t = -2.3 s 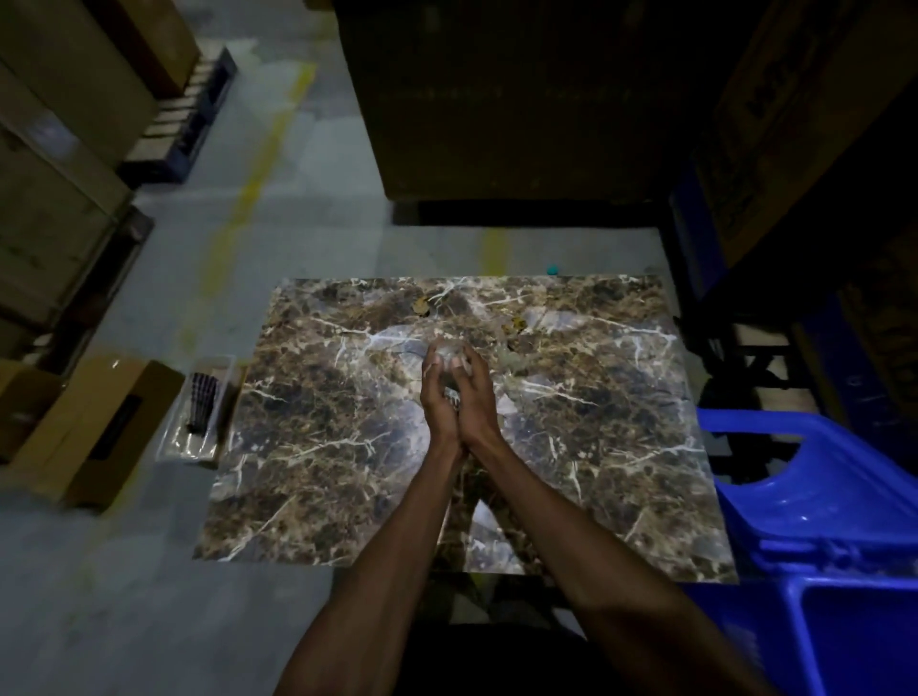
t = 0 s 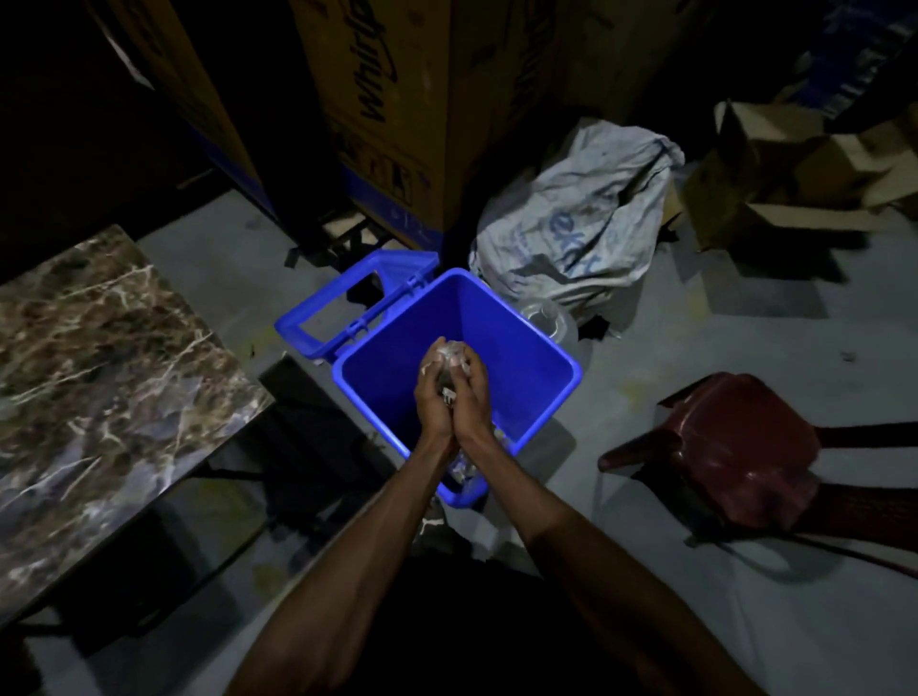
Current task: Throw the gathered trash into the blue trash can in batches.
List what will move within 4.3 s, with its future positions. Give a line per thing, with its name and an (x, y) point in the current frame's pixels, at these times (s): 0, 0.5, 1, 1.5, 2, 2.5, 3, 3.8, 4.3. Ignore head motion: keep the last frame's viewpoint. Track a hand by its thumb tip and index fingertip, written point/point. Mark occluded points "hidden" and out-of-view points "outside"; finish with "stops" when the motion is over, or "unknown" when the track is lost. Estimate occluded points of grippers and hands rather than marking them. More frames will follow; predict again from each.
bunch of crumpled plastic and scraps: (450, 367) (454, 409) (461, 439) (461, 439) (461, 439) hidden hidden hidden hidden
left hand: (456, 355)/(449, 343) (426, 368)/(421, 353) (460, 402)/(451, 390) (436, 476)/(427, 467) (345, 635)/(336, 624) (179, 642)/(175, 630) (42, 555)/(38, 544) outside outside
right hand: (445, 356)/(451, 351) (466, 356)/(460, 333) (489, 366)/(477, 361) (447, 444)/(435, 444) (360, 586)/(345, 589) (192, 607)/(182, 611) (83, 517)/(72, 517) (18, 445)/(15, 429) outside

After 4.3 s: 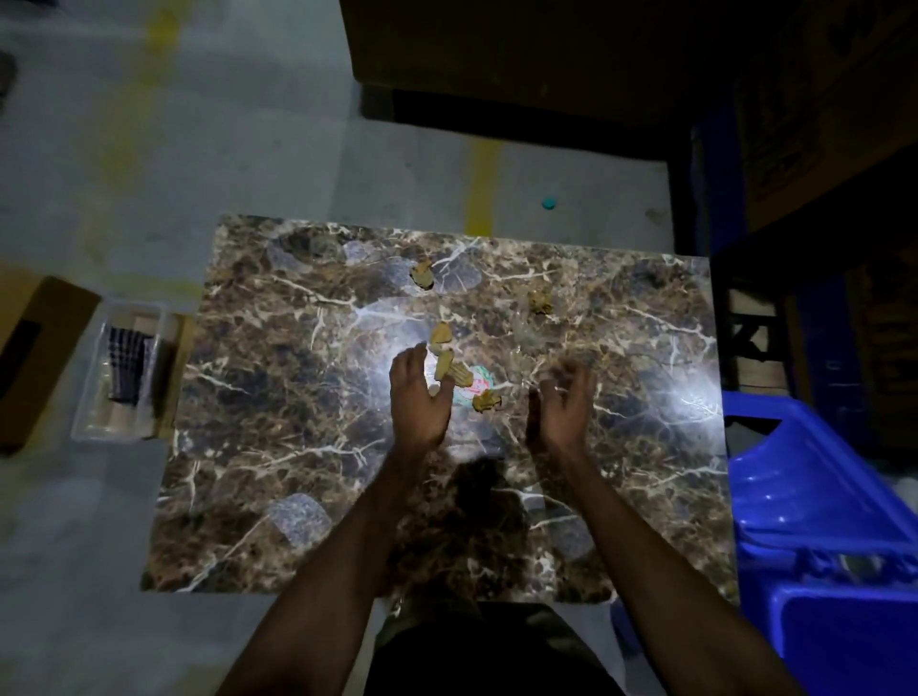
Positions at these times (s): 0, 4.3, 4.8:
bunch of brown scraps and wrappers: (453, 369) outside outside
left hand: (444, 376)/(425, 351) outside outside

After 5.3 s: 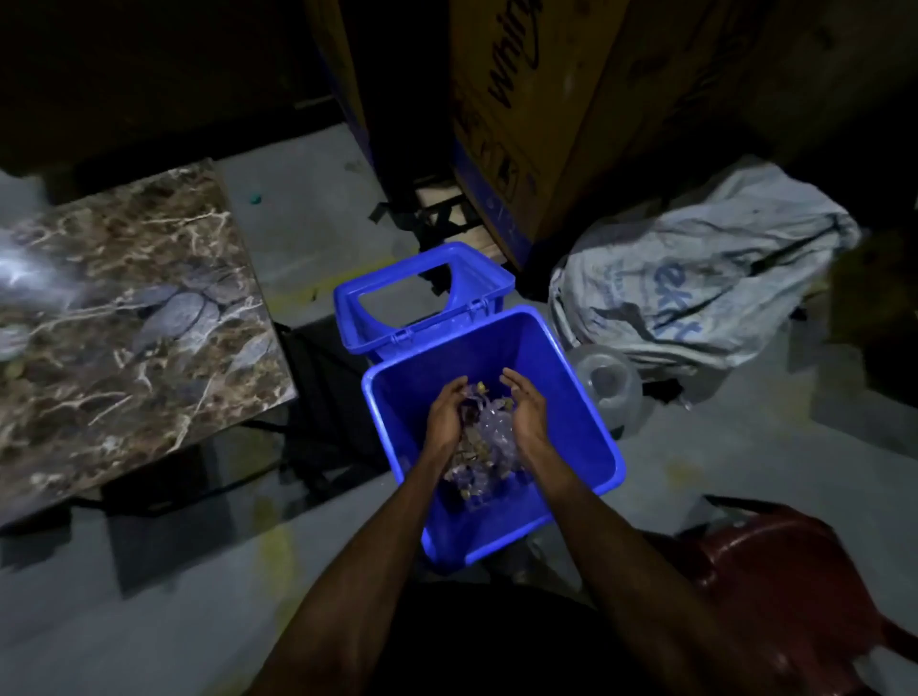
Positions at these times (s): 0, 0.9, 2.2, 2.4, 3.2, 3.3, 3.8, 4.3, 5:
bunch of brown scraps and wrappers: (488, 428) (475, 453) stops
small brown scrap: hidden (8, 371) (8, 371) (6, 367) (32, 394) (50, 400) (235, 441) (412, 467) hidden
left hand: (463, 401)/(468, 387) (361, 495)/(363, 481) outside outside outside/(4, 388) (13, 402)/(28, 398) (208, 454)/(216, 447) (401, 463)/(403, 461) (461, 439)/(469, 436)
right hand: (512, 392)/(505, 376) (384, 471)/(375, 468) (33, 393)/(18, 396) outside (23, 395)/(2, 391) (46, 402)/(26, 399) (232, 448)/(223, 440) (412, 480)/(412, 473) (506, 477)/(501, 465)

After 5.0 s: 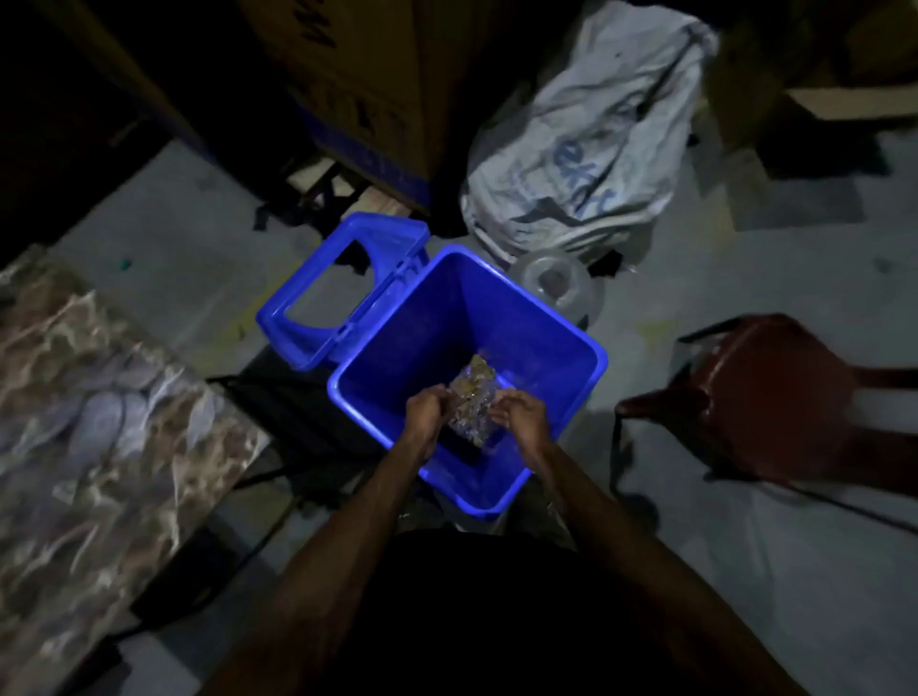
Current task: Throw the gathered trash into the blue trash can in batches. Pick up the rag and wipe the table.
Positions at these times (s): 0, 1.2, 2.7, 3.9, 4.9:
left hand: (449, 400)/(455, 393) outside outside outside outside
right hand: (506, 413)/(496, 405) outside outside outside outside

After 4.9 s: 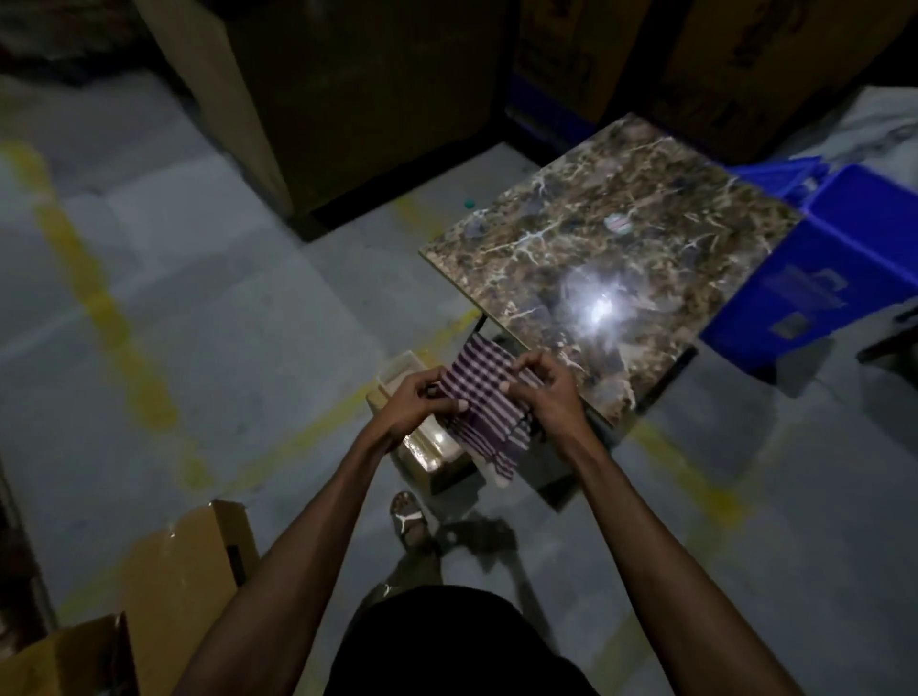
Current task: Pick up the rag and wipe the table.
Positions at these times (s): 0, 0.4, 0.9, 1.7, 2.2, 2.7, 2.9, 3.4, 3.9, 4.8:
purple checkered rag: (485, 402) (620, 460) (757, 414) (741, 309) (689, 317) (605, 351) (595, 354) (603, 345) (600, 350) (617, 359)
left hand: (463, 406)/(463, 389) (626, 446)/(614, 428) (771, 425)/(765, 388) (749, 305)/(742, 296) (695, 327)/(679, 317) (601, 386)/(572, 379) (618, 411)/(564, 373) (603, 406)/(565, 371) (596, 403)/(555, 367) (586, 373)/(562, 358)
right hand: (504, 390)/(513, 373) (691, 451)/(641, 450) (812, 427)/(813, 412) (782, 294)/(771, 284) (716, 292)/(699, 280) (641, 330)/(632, 320) (609, 351)/(588, 331) (608, 349)/(586, 332) (606, 364)/(589, 340) (622, 372)/(604, 350)

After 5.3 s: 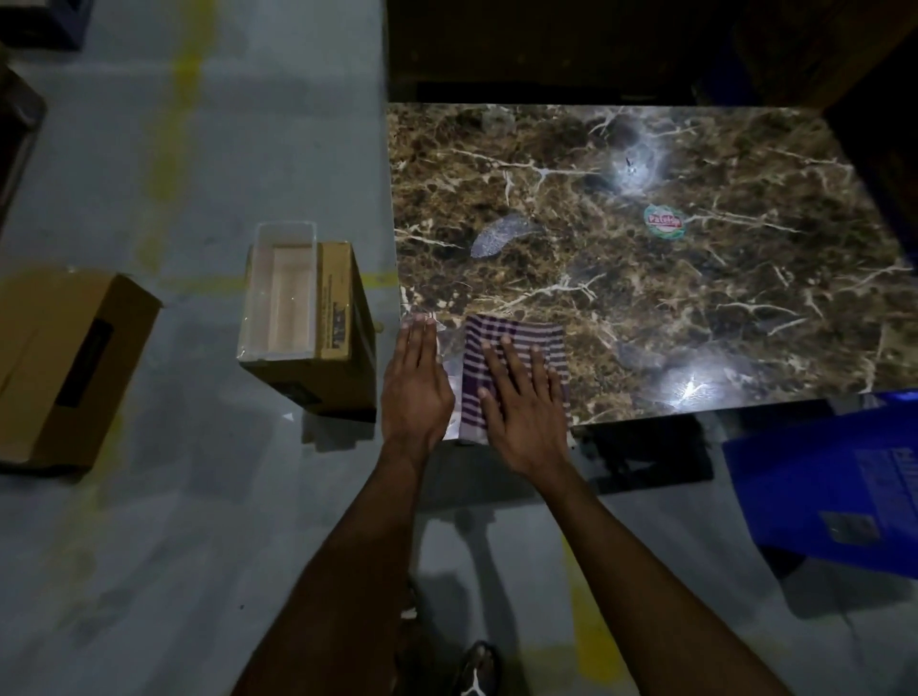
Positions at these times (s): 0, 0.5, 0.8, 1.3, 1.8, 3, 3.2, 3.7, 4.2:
purple checkered rag: (514, 376) (500, 366) (493, 377) (512, 366) (502, 369) (512, 382) (537, 403) (553, 386) (548, 373)
left hand: (436, 359)/(424, 323) (427, 357)/(419, 321) (422, 354)/(416, 321) (415, 365)/(416, 323) (429, 359)/(415, 324) (442, 365)/(435, 330) (446, 367)/(440, 330) (457, 369)/(451, 332) (459, 367)/(451, 328)
right hand: (488, 389)/(496, 348) (473, 376)/(481, 335) (470, 394)/(469, 351) (483, 373)/(494, 334) (473, 383)/(480, 343) (484, 396)/(495, 357) (513, 419)/(520, 378) (526, 399)/(540, 361) (521, 383)/(535, 349)

